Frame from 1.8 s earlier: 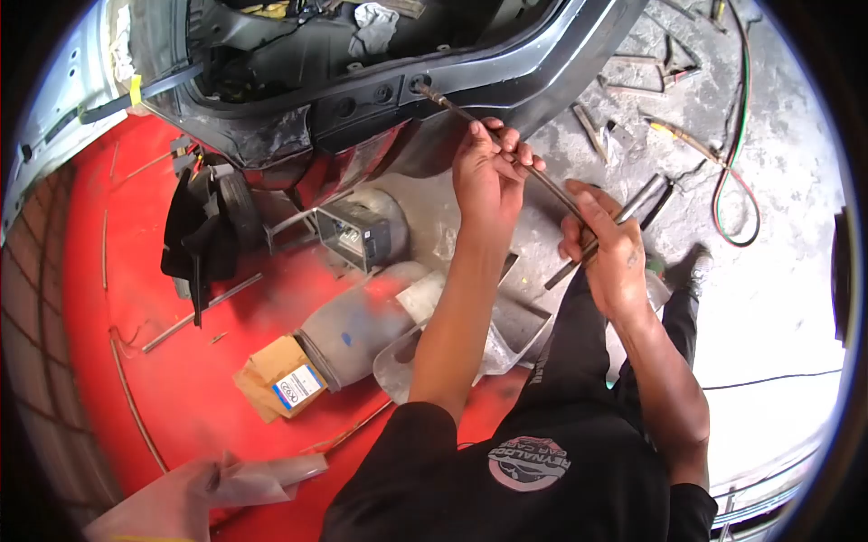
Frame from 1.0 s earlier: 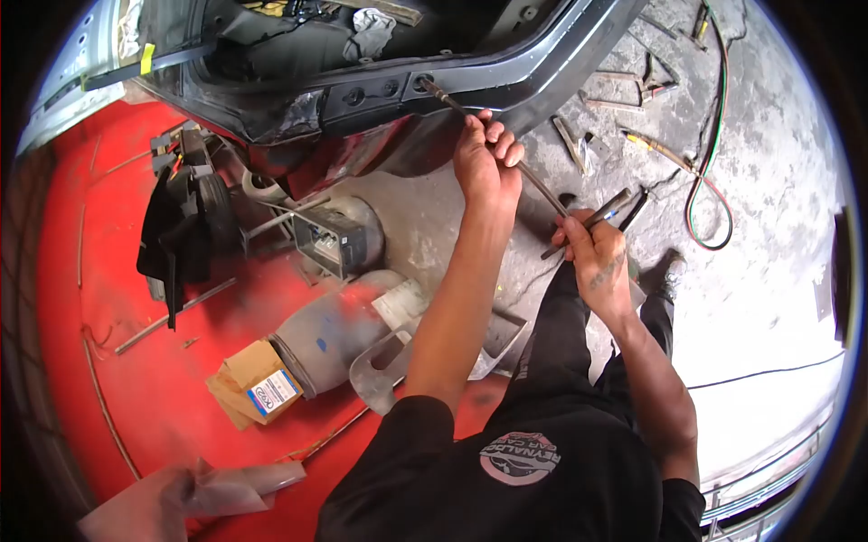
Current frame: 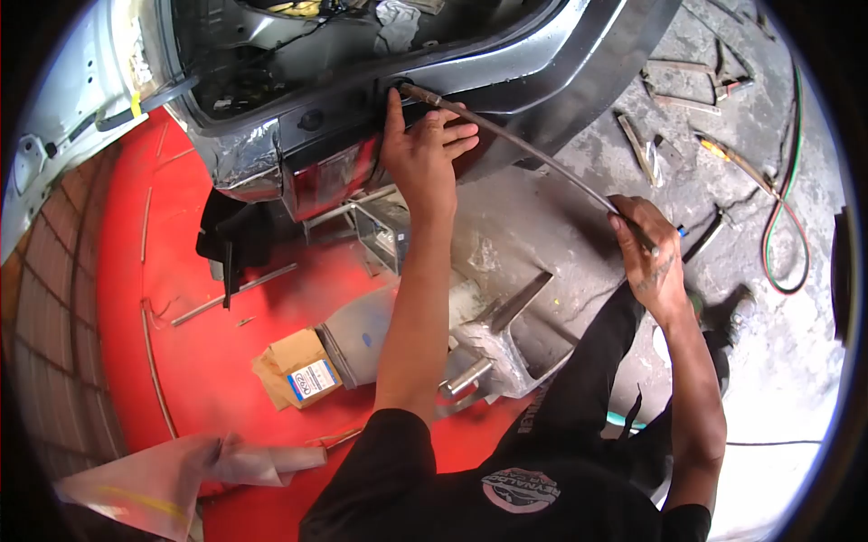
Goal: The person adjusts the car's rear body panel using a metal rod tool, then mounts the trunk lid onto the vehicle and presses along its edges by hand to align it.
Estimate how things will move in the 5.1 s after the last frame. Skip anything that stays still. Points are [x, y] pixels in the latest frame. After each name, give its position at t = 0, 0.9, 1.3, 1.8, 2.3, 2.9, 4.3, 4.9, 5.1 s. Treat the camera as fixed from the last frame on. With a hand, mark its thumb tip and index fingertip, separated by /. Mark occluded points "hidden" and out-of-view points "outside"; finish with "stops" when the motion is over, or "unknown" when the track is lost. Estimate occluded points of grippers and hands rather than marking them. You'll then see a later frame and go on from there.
metal T-handle socket wrench: [534, 152] [538, 162] [528, 139] [530, 114] [511, 147] [484, 171] [499, 164] [515, 167] [517, 167]
left hand: [435, 114]/[397, 95] [453, 123]/[407, 97] [451, 123]/[404, 97] [458, 124]/[404, 98] [464, 123]/[403, 100] [436, 142]/[410, 114] [435, 114]/[468, 109] [425, 116]/[405, 96] [426, 118]/[407, 98]
right hand: [617, 221]/[618, 203] [602, 223]/[593, 191] [616, 206]/[605, 171] [635, 179]/[626, 148] [594, 230]/[581, 195] [553, 278]/[537, 228] [570, 229]/[551, 227] [580, 242]/[580, 219] [591, 239]/[589, 214]

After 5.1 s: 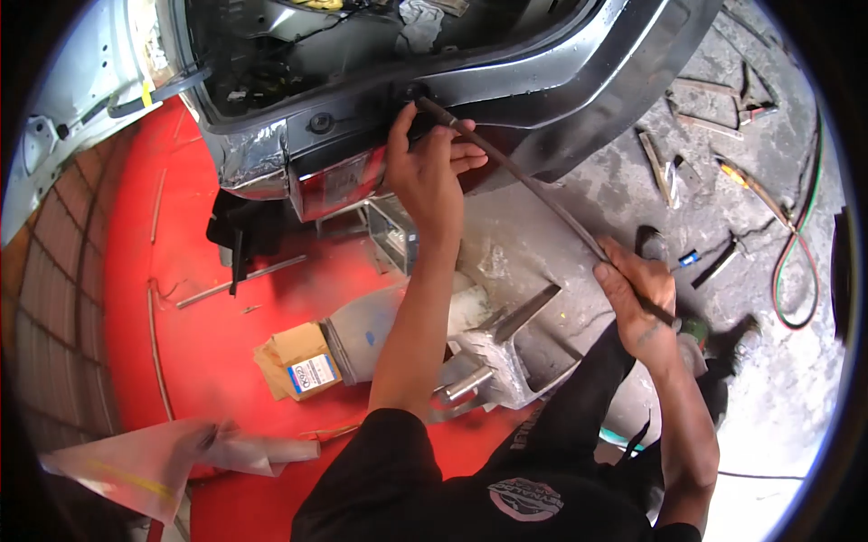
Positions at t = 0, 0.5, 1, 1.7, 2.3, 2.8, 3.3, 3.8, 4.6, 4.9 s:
metal T-handle socket wrench: [532, 187] [550, 188] [544, 172] [549, 180] [556, 149] [551, 142] [527, 168] [476, 169] [504, 208] [505, 205]
left hand: [439, 128]/[421, 105] [476, 146]/[435, 113] [472, 135]/[418, 106] [439, 131]/[435, 120] [459, 133]/[418, 108] [462, 130]/[418, 104] [451, 139]/[429, 113] [414, 117]/[447, 110] [423, 110]/[443, 98] [427, 106]/[443, 95]
right hand: [602, 270]/[602, 242] [610, 258]/[606, 231] [612, 238]/[608, 211] [639, 264]/[648, 232] [619, 236]/[637, 197] [623, 226]/[631, 192] [609, 275]/[583, 226] [581, 301]/[544, 239] [574, 312]/[573, 290] [562, 318]/[535, 256]

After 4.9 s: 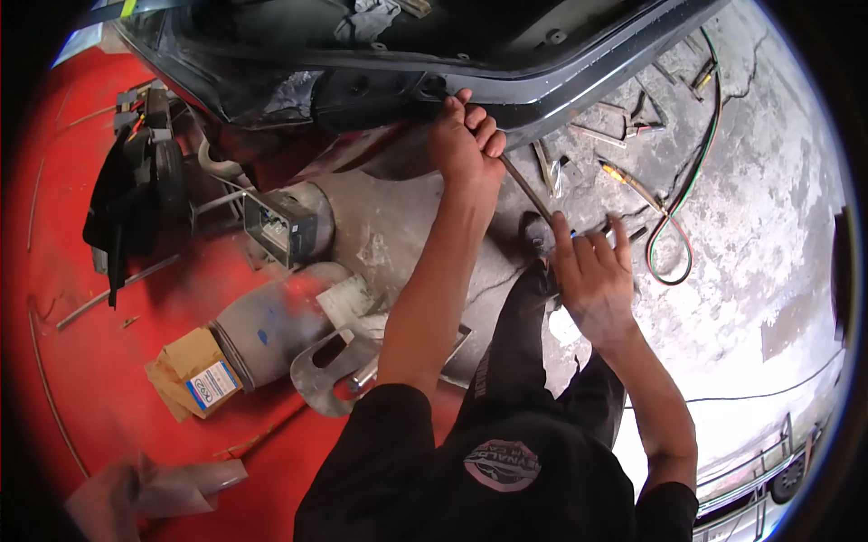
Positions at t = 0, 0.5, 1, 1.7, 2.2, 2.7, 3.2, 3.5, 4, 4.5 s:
metal T-handle socket wrench: [523, 184] [504, 174] [523, 187] [520, 183] [524, 184] [523, 190] [521, 185] [519, 186] [527, 187] [525, 188]
right hand: [568, 256]/[560, 216] [550, 254]/[552, 227] [602, 294]/[624, 263] [573, 237]/[546, 228] [563, 262]/[582, 234] [592, 290]/[616, 260] [593, 258]/[555, 267] [594, 285]/[608, 263] [602, 248]/[560, 270] [562, 265]/[563, 254]

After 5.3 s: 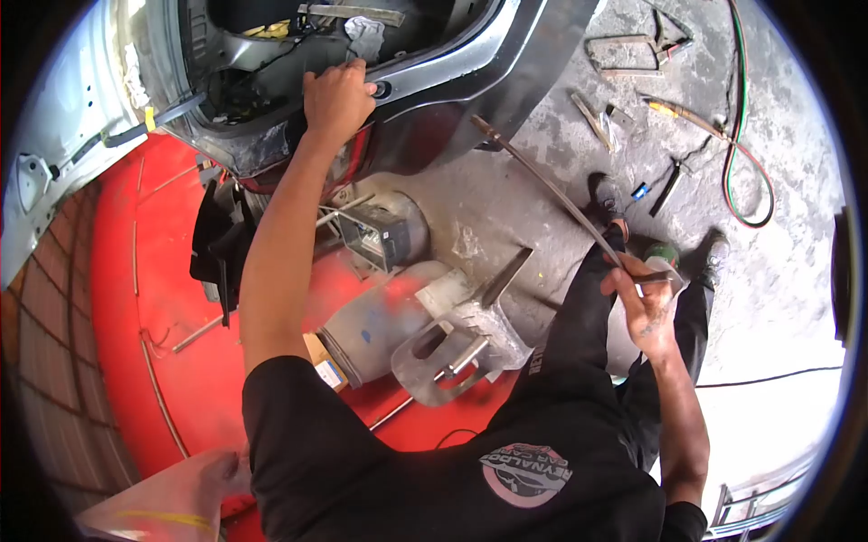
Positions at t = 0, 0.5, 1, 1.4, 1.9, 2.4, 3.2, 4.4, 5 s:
metal T-handle socket wrench: [560, 195] [601, 244] [595, 248] [548, 234] [658, 277] [761, 373] hidden hidden hidden
left hand: [369, 83]/[361, 72] [407, 145]/[400, 147] [386, 130]/[399, 143] [396, 136]/[385, 127] [391, 154]/[379, 113] [410, 157]/[384, 114] [662, 9]/[661, 18] unknown
right hand: [619, 269]/[609, 266] [643, 303]/[636, 302] [643, 319]/[639, 299] [604, 307]/[601, 296] [680, 344]/[682, 338] [756, 395]/[756, 395] unknown

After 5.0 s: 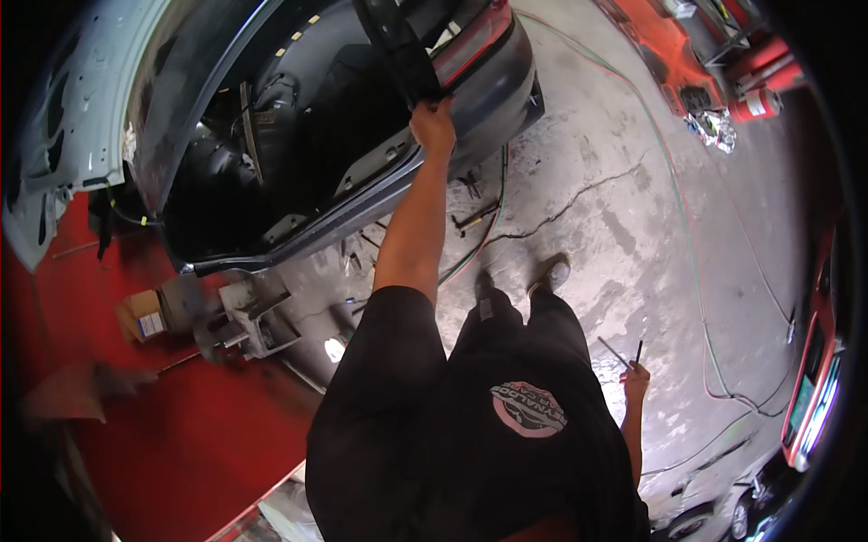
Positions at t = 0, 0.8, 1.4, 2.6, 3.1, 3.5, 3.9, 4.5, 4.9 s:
metal T-handle socket wrench: [618, 356] [540, 229] [464, 164] [466, 161] [467, 164] [469, 162] [461, 166] [467, 167] [478, 177]
left hand: [451, 99]/[439, 106] [458, 104]/[402, 93] [456, 107]/[407, 94] stops
right hand: [629, 369]/[628, 362] [558, 291]/[556, 280] [485, 215]/[488, 202] [490, 208]/[520, 202] [486, 232]/[499, 197] [496, 209]/[494, 210] [483, 230]/[491, 204] [491, 216]/[509, 203] [501, 214]/[485, 221]

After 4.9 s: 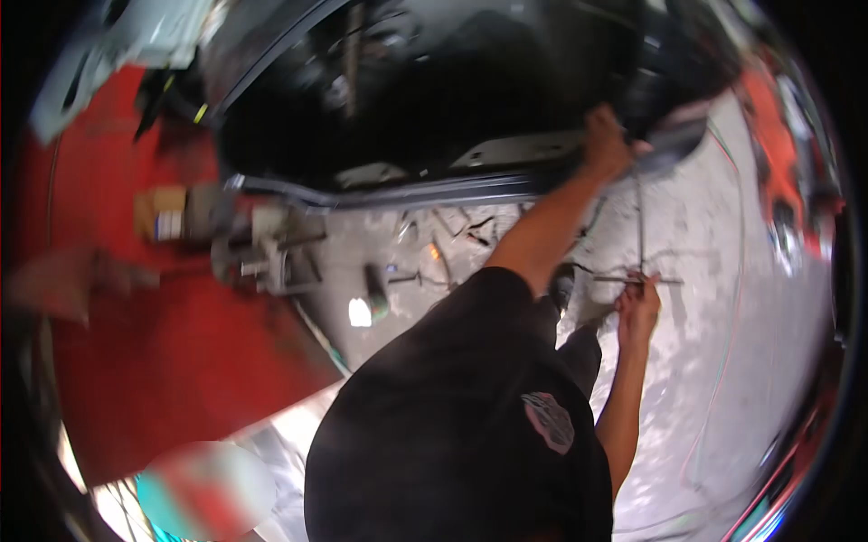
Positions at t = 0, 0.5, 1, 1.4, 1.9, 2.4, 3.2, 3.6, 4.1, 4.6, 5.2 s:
right hand: [650, 278]/[628, 276] [633, 286]/[664, 269] [650, 273]/[629, 269] [646, 273]/[658, 274] [640, 277]/[635, 275] [648, 274]/[649, 269] [654, 270]/[643, 269] [655, 275]/[672, 273] [637, 277]/[648, 273] [655, 274]/[643, 281] [654, 289]/[644, 278]

